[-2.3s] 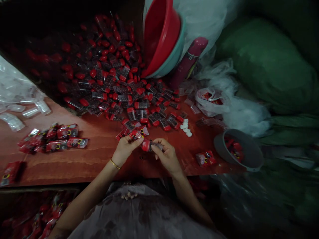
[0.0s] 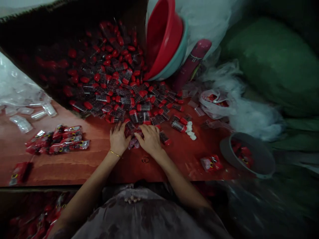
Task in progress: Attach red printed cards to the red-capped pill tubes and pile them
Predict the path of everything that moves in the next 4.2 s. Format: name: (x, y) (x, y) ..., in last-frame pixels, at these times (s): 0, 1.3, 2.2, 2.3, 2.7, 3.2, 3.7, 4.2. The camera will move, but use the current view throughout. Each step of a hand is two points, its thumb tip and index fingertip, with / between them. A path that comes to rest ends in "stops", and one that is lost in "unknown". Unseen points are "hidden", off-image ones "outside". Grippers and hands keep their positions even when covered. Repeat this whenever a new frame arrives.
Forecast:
red-capped clear pill tube: (165, 139) (165, 139) (165, 139) (165, 139) (165, 139) (166, 147) (170, 149) (158, 155)
red printed card sleeve: hidden (136, 132) (145, 133) (145, 132) (142, 133) (141, 136) (144, 139) (145, 143)
left hand: (131, 134)/(127, 123) (135, 132)/(137, 133) (135, 133)/(132, 123) (138, 135)/(136, 128) (141, 133)/(140, 133) (140, 132)/(138, 136) (141, 135)/(140, 139) (143, 138)/(142, 140)
right hand: (136, 133)/(138, 128) (143, 137)/(143, 130) (152, 132)/(152, 143) (152, 132)/(150, 141) (152, 136)/(146, 139) (169, 149)/(164, 140) (170, 153)/(171, 147) (159, 160)/(160, 151)

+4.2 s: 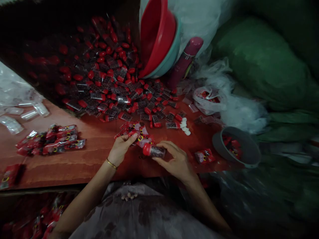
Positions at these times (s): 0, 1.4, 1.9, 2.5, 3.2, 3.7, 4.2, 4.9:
red-capped clear pill tube: (154, 151) (151, 144) (145, 142) (137, 142) (123, 144) (106, 138) (90, 133) (90, 133)
red printed card sleeve: (141, 139) (137, 134) (134, 132) (127, 136) (117, 139) (103, 136) (88, 133) (88, 133)
red printed card sleeve: (149, 141) (149, 141) (149, 141) (149, 141) (149, 141) (150, 142) (147, 137) (139, 130)
left hand: (138, 135)/(138, 137) (147, 142)/(143, 140) (143, 138)/(142, 139) (138, 135)/(141, 137) (128, 144)/(128, 144) (94, 130)/(103, 130) (145, 138)/(144, 139) (142, 135)/(141, 138)
right hand: (155, 155)/(155, 146) (152, 147)/(152, 140) (144, 145)/(146, 138) (137, 145)/(139, 137) (118, 150)/(122, 149) (150, 139)/(151, 135) (149, 141)/(149, 131) (144, 136)/(143, 139)

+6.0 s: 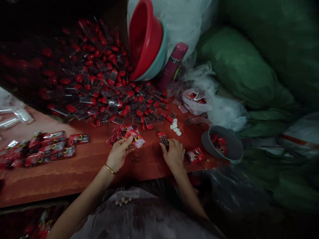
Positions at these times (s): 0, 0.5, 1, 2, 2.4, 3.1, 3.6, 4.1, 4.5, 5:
red-capped clear pill tube: (163, 139) (154, 155) (155, 160) (149, 157) (148, 154) (145, 146) (140, 145) (136, 145) (123, 148) hidden
red printed card sleeve: (136, 139) (139, 145) (137, 147) (138, 146) (135, 144) (131, 138) (131, 138) (127, 140) (115, 144) hidden
left hand: (134, 137)/(131, 141) (138, 142)/(137, 145) (137, 141)/(137, 146) (139, 145)/(137, 148) (143, 150)/(139, 146) (141, 145)/(141, 149) (141, 145)/(143, 148) (137, 145)/(142, 146) (124, 142)/(132, 142) (53, 140)/(67, 137)
right hand: (162, 143)/(166, 140) (160, 157)/(158, 155) (160, 162)/(159, 160) (154, 158)/(153, 156) (153, 156)/(151, 155) (149, 151)/(147, 149) (143, 151)/(139, 151) (136, 150)/(133, 151) (129, 153)/(128, 158) (138, 129)/(142, 125)

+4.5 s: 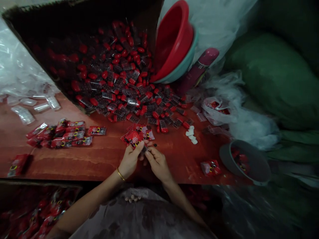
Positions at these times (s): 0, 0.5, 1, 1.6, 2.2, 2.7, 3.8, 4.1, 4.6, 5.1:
red-capped clear pill tube: hidden hidden (168, 132) (166, 153) (160, 166) (160, 167) (174, 149) stops
red printed card sleeve: hidden hidden hidden (125, 137) (125, 137) (125, 137) (111, 136) (94, 131) stops
left hand: (143, 140)/(149, 142) (78, 128)/(89, 127) (140, 133)/(139, 129) (160, 159)/(160, 157) (157, 171)/(160, 165) (159, 169)/(159, 164) (119, 141)/(120, 134) (115, 136)/(113, 130) (144, 131)/(143, 133) (147, 129)/(144, 137)
right hand: (145, 152)/(142, 157) (153, 130)/(158, 127) (170, 138)/(169, 134) (170, 146)/(163, 142) (161, 155)/(153, 152) (163, 156)/(158, 151) (142, 130)/(141, 126) (142, 131)/(140, 130) (150, 134)/(148, 130) (152, 134)/(149, 142)

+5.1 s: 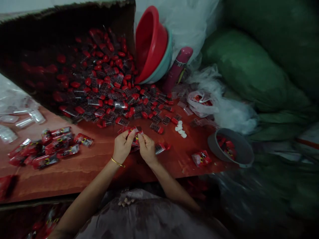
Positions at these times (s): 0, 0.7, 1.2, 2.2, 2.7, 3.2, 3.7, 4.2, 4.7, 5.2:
red-capped clear pill tube: (162, 148) (169, 148) (159, 151) (163, 153) (160, 154) (157, 155) (154, 156) (155, 156) (164, 153) (158, 154)
red printed card sleeve: (135, 133) (145, 141) (149, 148) (157, 152) (139, 149) (136, 151) (138, 143) (139, 137) (138, 143) (142, 146)
left hand: (135, 131)/(134, 140) (145, 141)/(141, 146) (150, 148)/(147, 153) (157, 151)/(157, 149) (138, 148)/(137, 146) (136, 150)/(135, 148) (138, 142)/(137, 142) (137, 136)/(136, 137) (138, 142)/(138, 141) (143, 145)/(141, 146)
right hand: (140, 135)/(139, 144) (164, 147)/(175, 141) (156, 154)/(161, 140) (160, 153)/(158, 148) (160, 143)/(156, 144) (152, 145)/(149, 148) (158, 143)/(154, 144) (156, 146)/(156, 147) (162, 141)/(162, 143) (154, 148)/(154, 144)

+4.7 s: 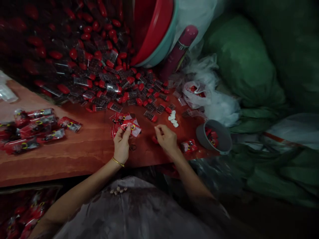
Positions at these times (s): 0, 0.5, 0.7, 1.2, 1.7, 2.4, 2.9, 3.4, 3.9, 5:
red-capped clear pill tube: (156, 139) (150, 140) (150, 140) (147, 139) (144, 147) (142, 143) (141, 138) (137, 135) (134, 136) (139, 139)
red printed card sleeve: (132, 128) (135, 132) (129, 131) (128, 132) (129, 130) (131, 130) (132, 130) (129, 127) (128, 128) (119, 114)
left hand: (132, 127)/(131, 126) (136, 131)/(134, 132) (130, 130)/(129, 130) (128, 130)/(126, 130) (129, 129)/(129, 129) (133, 130)/(133, 132) (138, 136)/(135, 136) (137, 131)/(137, 135) (142, 134)/(143, 134) (118, 112)/(120, 119)
right hand: (156, 128)/(155, 130) (147, 134)/(146, 131) (160, 133)/(157, 127) (151, 140)/(145, 135) (151, 146)/(145, 143) (150, 142)/(144, 139) (147, 138)/(143, 136) (140, 138)/(138, 139) (136, 140)/(135, 140) (144, 138)/(141, 139)

